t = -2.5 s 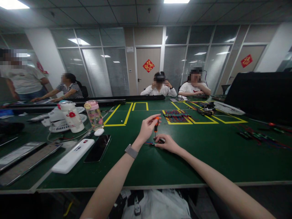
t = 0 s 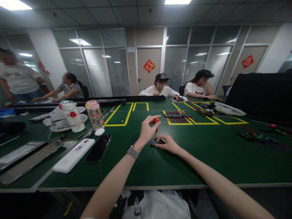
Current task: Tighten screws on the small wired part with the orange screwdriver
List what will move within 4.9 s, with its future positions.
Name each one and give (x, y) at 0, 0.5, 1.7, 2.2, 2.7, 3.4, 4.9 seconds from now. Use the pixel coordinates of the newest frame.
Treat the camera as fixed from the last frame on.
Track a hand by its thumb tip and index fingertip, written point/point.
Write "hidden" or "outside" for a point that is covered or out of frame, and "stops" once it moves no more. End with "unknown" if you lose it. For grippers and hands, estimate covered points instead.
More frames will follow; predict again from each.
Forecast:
orange-handled screwdriver: (156, 127) (156, 127) (155, 134) (155, 134) (157, 126) stops
left hand: (160, 122)/(161, 116) (158, 120)/(161, 117) (158, 122)/(159, 115) (158, 123)/(160, 115) (160, 122)/(162, 117) (160, 123)/(161, 117) (156, 120)/(157, 113)

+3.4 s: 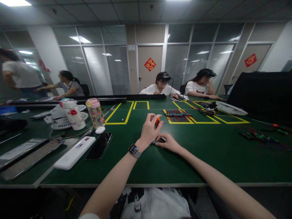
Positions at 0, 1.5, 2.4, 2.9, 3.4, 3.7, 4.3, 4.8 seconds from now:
left hand: (161, 122)/(161, 116) (156, 119)/(157, 111) (159, 121)/(163, 114) (161, 122)/(160, 114) (160, 121)/(160, 114) (156, 119)/(158, 111) (154, 119)/(156, 111) (159, 120)/(160, 115)

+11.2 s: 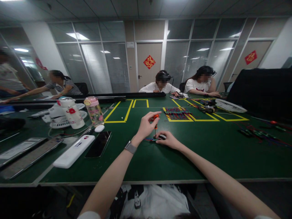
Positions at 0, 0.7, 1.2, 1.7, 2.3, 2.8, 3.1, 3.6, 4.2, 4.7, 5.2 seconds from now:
right hand: (156, 142)/(156, 139) (155, 138)/(157, 142) (158, 132)/(159, 140) (156, 135)/(161, 142) (156, 134)/(160, 141) (156, 139)/(161, 144) stops

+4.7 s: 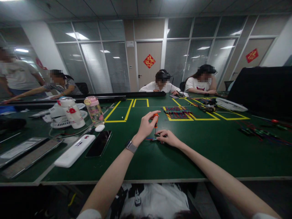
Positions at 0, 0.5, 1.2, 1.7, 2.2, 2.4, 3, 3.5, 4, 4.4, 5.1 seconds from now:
right hand: (156, 138)/(162, 144) (156, 138)/(161, 143) (155, 138)/(161, 144) (156, 138)/(161, 144) (156, 138)/(161, 144) (156, 138)/(160, 144) (156, 138)/(161, 144) (156, 138)/(160, 141) (156, 138)/(157, 139) stops

